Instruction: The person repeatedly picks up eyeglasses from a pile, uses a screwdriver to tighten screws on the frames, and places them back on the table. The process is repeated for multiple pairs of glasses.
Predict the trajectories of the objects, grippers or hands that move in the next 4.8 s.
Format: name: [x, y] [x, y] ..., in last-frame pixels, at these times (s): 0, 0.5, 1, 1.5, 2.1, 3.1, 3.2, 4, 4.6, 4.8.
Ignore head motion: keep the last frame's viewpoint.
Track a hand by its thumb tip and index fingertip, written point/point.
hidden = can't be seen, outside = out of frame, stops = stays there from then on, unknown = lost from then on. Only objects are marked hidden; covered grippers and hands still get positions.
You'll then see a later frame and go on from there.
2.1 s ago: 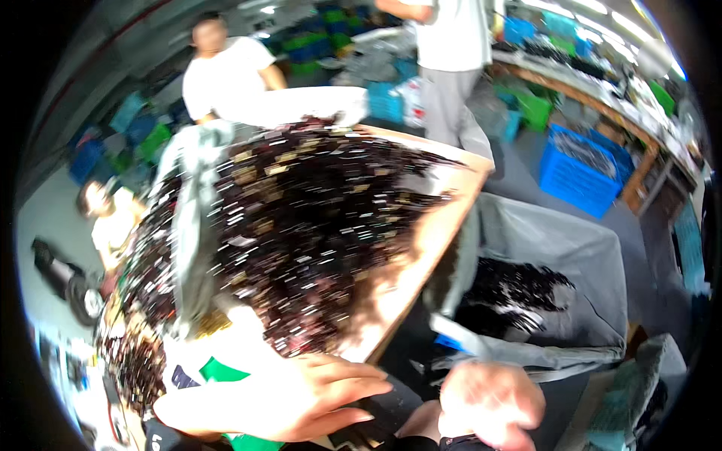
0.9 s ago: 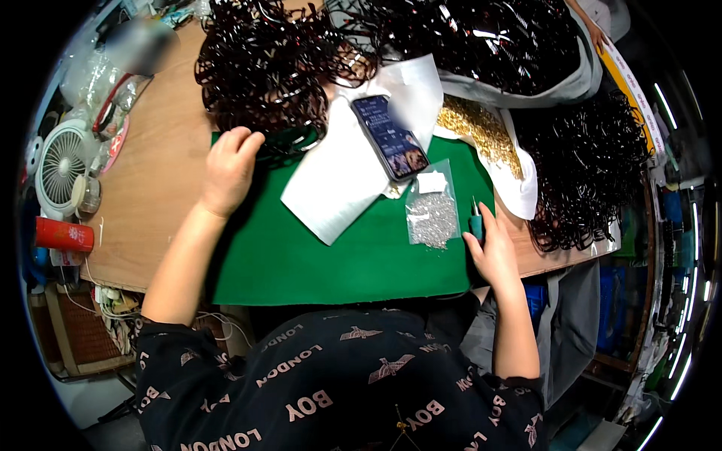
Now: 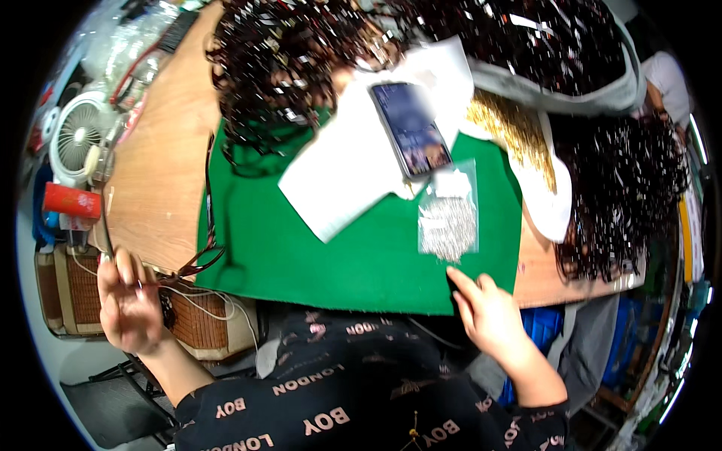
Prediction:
teal and red electric screwdriver: [463, 302] [455, 290] [438, 327] [424, 319] [487, 290] [473, 294] [472, 294] [431, 332] stops
dark tortoiseshell eyeglass frame: [171, 274] [406, 337] [418, 341] [421, 343] [349, 308] [405, 316] [417, 318] [414, 353] stops
left hand: [117, 297]/[108, 254] [372, 268]/[399, 269] [387, 263]/[413, 268] [373, 258]/[389, 267] [260, 223]/[289, 218] [265, 301]/[300, 272] [279, 296]/[318, 276] [379, 275]/[412, 278] stops
right hand: [459, 298]/[454, 272] [457, 296]/[453, 271] [428, 307]/[406, 292] [413, 296]/[390, 286] [472, 296]/[478, 277] [460, 305]/[454, 278] [460, 305]/[454, 278] [419, 310]/[397, 296] stops

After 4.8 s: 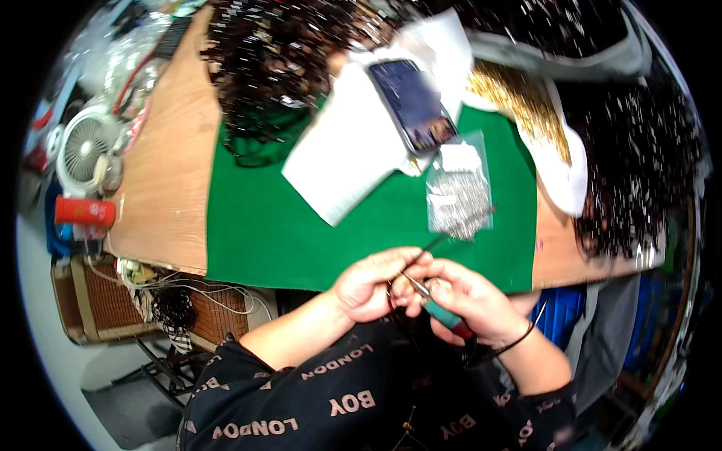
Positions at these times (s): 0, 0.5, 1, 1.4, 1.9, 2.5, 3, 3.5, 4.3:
teal and red electric screwdriver: [444, 315] [484, 281] [494, 264] [495, 266] [494, 266] [442, 312] [435, 308] [431, 310] [470, 263]
dark tortoiseshell eyeglass frame: [429, 338] [175, 220] [185, 226] stops
dark tortoiseshell eyeglass frame: hidden hidden [254, 181] [164, 241] [342, 312] [414, 334] [415, 335] [413, 334] [302, 241]
left hand: [396, 259]/[426, 258] [208, 200]/[197, 182] [216, 199]/[221, 204] [116, 225]/[105, 187] [230, 321]/[270, 265] [392, 246]/[410, 254] [394, 247]/[415, 254] [396, 246]/[419, 255] [362, 265]/[363, 243]
right hand: [435, 287]/[412, 277] [483, 265]/[467, 247] [491, 267]/[491, 241] [486, 269]/[481, 242] [485, 268]/[482, 241] [435, 281]/[409, 270] [426, 287]/[407, 274] [426, 284]/[408, 275] [466, 266]/[462, 245]

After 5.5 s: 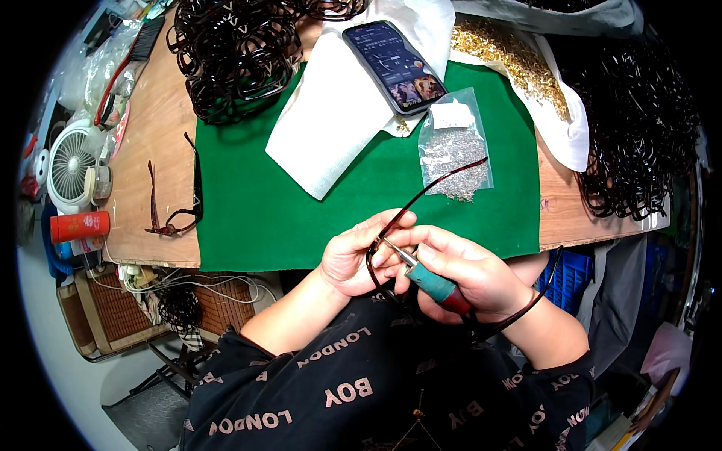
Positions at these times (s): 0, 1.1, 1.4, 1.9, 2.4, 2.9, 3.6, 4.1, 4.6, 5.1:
teal and red electric screwdriver: [431, 282] [481, 239] [495, 225] [472, 227] [473, 232] [424, 282] [489, 228] [486, 228] [480, 233] [442, 281]
dark tortoiseshell eyeglass frame: [420, 316] [187, 213] stops
dark tortoiseshell eyeglass frame: hidden hidden [229, 109] [168, 251] [407, 290] [403, 309] [341, 261] [289, 204] [313, 248] [416, 308]
left hand: [368, 225]/[412, 216] [216, 110]/[189, 92] [216, 109]/[212, 106] [87, 301]/[71, 216] [357, 205]/[386, 210] [369, 224]/[391, 228] [257, 186]/[279, 185] [347, 229]/[345, 205] [247, 295]/[250, 265] [369, 214]/[402, 215]
right hand: [424, 248]/[392, 246] [481, 219]/[458, 207] [485, 229]/[484, 205] [461, 234]/[453, 205] [465, 231]/[457, 201] [406, 255]/[388, 243] [485, 234]/[485, 206] [481, 231]/[487, 205] [474, 239]/[466, 211] [431, 251]/[401, 244]

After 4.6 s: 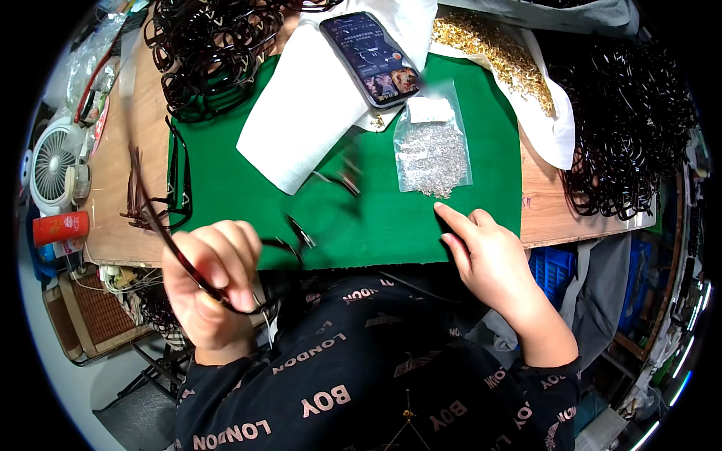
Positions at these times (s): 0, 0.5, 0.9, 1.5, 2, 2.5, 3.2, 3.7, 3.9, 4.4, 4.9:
teal and red electric screwdriver: [459, 232] [418, 284] [408, 281] [413, 285] [457, 224] [462, 227] [473, 226] [459, 232] [464, 237] [466, 237] [426, 288]
dark tortoiseshell eyeglass frame: [265, 265] [394, 312] [393, 311] [403, 313] [212, 282] [137, 228] [142, 219] stops
dark tortoiseshell eyeglass frame: hidden hidden hidden hidden hidden hidden [206, 193] [142, 290] [185, 277] [363, 296] [394, 313]
left hand: [211, 306]/[216, 273] [342, 213]/[376, 215] [348, 216]/[382, 217] [357, 226]/[380, 234] [211, 278]/[218, 256] [169, 204]/[158, 202] [153, 203]/[157, 186] [77, 266]/[61, 228] [101, 325]/[77, 272] [265, 231]/[294, 245] [359, 219]/[381, 233]
right hand: [452, 238]/[445, 209] [405, 253]/[375, 245] [393, 249]/[368, 243] [401, 253]/[381, 246] [458, 192]/[428, 190] [467, 197]/[439, 192] [468, 228]/[472, 203] [456, 238]/[454, 207] [451, 243]/[446, 214] [453, 244]/[445, 216] [413, 266]/[386, 249]

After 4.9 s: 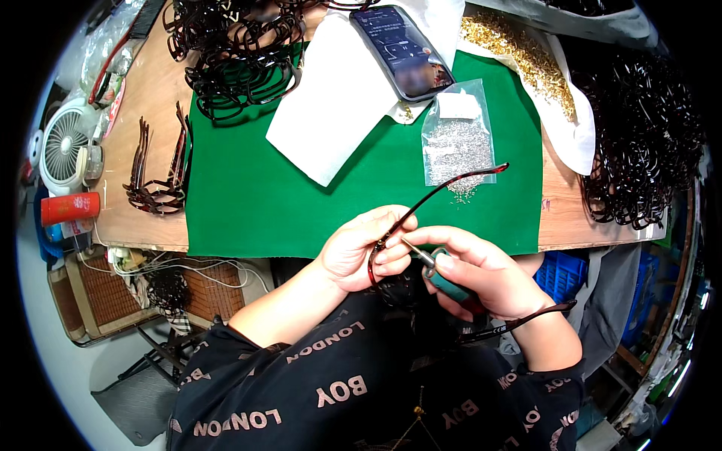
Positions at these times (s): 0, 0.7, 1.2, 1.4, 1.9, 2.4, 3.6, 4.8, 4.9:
teal and red electric screwdriver: [449, 283] [442, 279] [479, 226] [481, 222] [479, 224] [484, 230] [436, 274] stops
dark tortoiseshell eyeglass frame: [415, 307] [420, 313] [321, 213] [284, 199] [354, 294] [413, 302] [417, 305] stops
left hand: [385, 210]/[406, 225] [393, 222]/[415, 234] [329, 199]/[305, 150] [360, 221]/[358, 198] [224, 258]/[252, 249] [371, 208]/[394, 223] [379, 199]/[411, 210] [386, 206]/[416, 215] [386, 206]/[415, 215]
right hand: [438, 260]/[411, 242] [430, 267]/[412, 249] [465, 236]/[456, 205] [469, 234]/[456, 204] [468, 235]/[456, 205] [478, 233]/[473, 202] [424, 251]/[398, 234] stops

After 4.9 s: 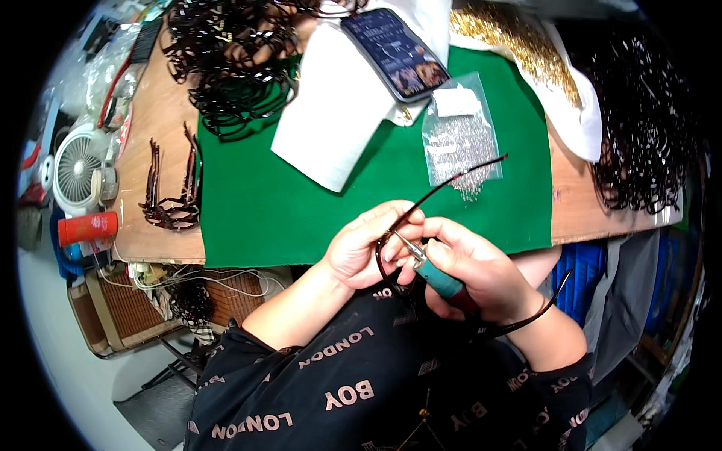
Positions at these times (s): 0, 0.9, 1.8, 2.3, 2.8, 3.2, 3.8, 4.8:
teal and red electric screwdriver: [439, 277] [493, 240] [494, 232] [489, 230] [493, 234] [451, 283] [441, 280] [505, 224]
dark tortoiseshell eyeglass frame: [424, 311] [163, 215] [175, 208] stops
dark tortoiseshell eyeglass frame: hidden hidden [164, 245] [334, 290] [400, 305] [421, 314] [421, 315] [332, 225]
left hand: [391, 211]/[420, 219] [204, 153]/[190, 146] [117, 297]/[94, 233] [213, 291]/[242, 263] [322, 237]/[374, 226] [382, 220]/[410, 228] [383, 220]/[410, 231] [335, 220]/[324, 190]
right hand: [429, 249]/[406, 240] [491, 213]/[471, 198] [484, 244]/[472, 214] [486, 238]/[486, 206] [482, 247]/[473, 213] [439, 266]/[412, 248] [427, 265]/[405, 248] [493, 236]/[482, 206]

